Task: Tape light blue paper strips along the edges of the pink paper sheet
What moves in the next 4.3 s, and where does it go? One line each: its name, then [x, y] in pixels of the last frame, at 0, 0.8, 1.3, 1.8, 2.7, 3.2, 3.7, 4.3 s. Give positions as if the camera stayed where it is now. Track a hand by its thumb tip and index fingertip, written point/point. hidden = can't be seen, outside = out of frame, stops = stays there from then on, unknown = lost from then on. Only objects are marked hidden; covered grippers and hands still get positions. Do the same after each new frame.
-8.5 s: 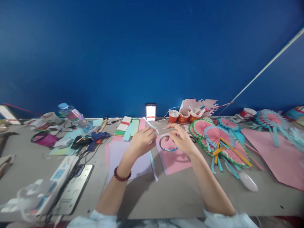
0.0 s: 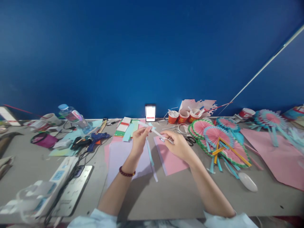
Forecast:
right hand: [167, 140]/[160, 135] [161, 136]/[161, 139] stops

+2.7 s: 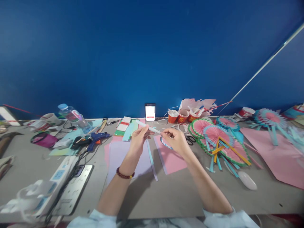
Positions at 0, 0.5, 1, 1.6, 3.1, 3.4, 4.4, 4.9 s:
roll of double-sided tape: [167, 142] [167, 142] [167, 141] [166, 141] [166, 139] stops
left hand: [149, 125]/[151, 130] [154, 128]/[155, 132] [152, 126]/[156, 130] [155, 129]/[158, 130] [155, 129]/[157, 130] [160, 132]/[159, 131] [157, 131]/[156, 129] [157, 131]/[155, 130]
right hand: [162, 134]/[162, 136] [162, 134]/[162, 136] [162, 133]/[161, 135] [162, 133]/[161, 136] [161, 133]/[161, 132] [162, 134]/[161, 131] [159, 135]/[158, 129] [157, 136]/[156, 135]

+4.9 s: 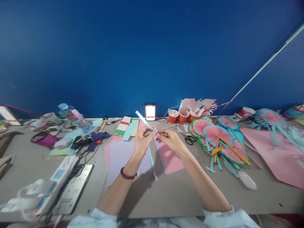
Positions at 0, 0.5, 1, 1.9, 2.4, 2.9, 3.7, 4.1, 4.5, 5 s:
light blue paper strip: [148, 125] [147, 125] [146, 127] [149, 133] [148, 126] [154, 127] [161, 129] [163, 129] stops
roll of double-sided tape: [165, 136] [164, 137] [164, 138] [163, 141] [166, 130] [169, 129] stops
left hand: [157, 131]/[155, 129] [158, 132]/[156, 130] [160, 134]/[157, 131] [160, 136]/[156, 133] [160, 135]/[158, 130] [163, 137]/[161, 127] [166, 145]/[160, 124] [165, 146]/[161, 124] [165, 146]/[161, 124] [167, 148]/[163, 127]
right hand: [157, 136]/[156, 134] [160, 135]/[159, 137] [162, 136]/[163, 137] [164, 134]/[166, 137] [168, 125]/[169, 129] [167, 132]/[165, 133] [162, 134]/[163, 135] [163, 132]/[163, 133] [163, 131]/[165, 134] [167, 127]/[165, 134]

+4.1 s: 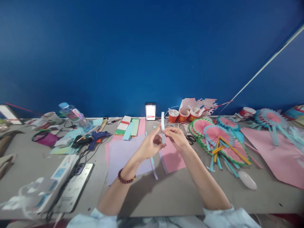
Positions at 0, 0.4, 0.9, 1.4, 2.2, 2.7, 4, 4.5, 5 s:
left hand: [165, 145]/[161, 124] [166, 145]/[161, 123] [168, 147]/[163, 126] [168, 146]/[164, 127] [169, 147]/[165, 129] [162, 134]/[160, 131] [162, 133]/[160, 135] [161, 134]/[161, 135] [159, 131]/[162, 134]
right hand: [163, 132]/[163, 133] [163, 130]/[165, 134] [167, 127]/[166, 133] [163, 131]/[164, 132] [163, 129]/[162, 132] [163, 130]/[162, 135] [162, 136]/[165, 138] [164, 136]/[164, 138] [164, 134]/[165, 135]

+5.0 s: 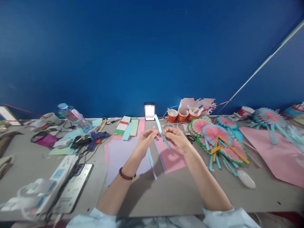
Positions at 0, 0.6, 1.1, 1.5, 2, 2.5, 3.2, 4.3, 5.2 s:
light blue paper strip: [161, 132] [159, 132] [159, 133] [159, 132] [159, 133] [159, 133] [158, 133] [156, 134] [153, 132]
left hand: [158, 131]/[160, 134] [160, 134]/[159, 136] [158, 136]/[158, 137] [160, 135]/[159, 136] [159, 134]/[159, 138] [158, 135]/[159, 136] [159, 132]/[158, 137] [155, 130]/[154, 135] [149, 126]/[148, 131]
right hand: [162, 133]/[164, 134] [160, 133]/[162, 135] [160, 134]/[161, 136] [161, 133]/[162, 136] [160, 134]/[161, 136] [160, 134]/[162, 135] [157, 135]/[159, 140] [155, 135]/[154, 140] [155, 139]/[157, 143]

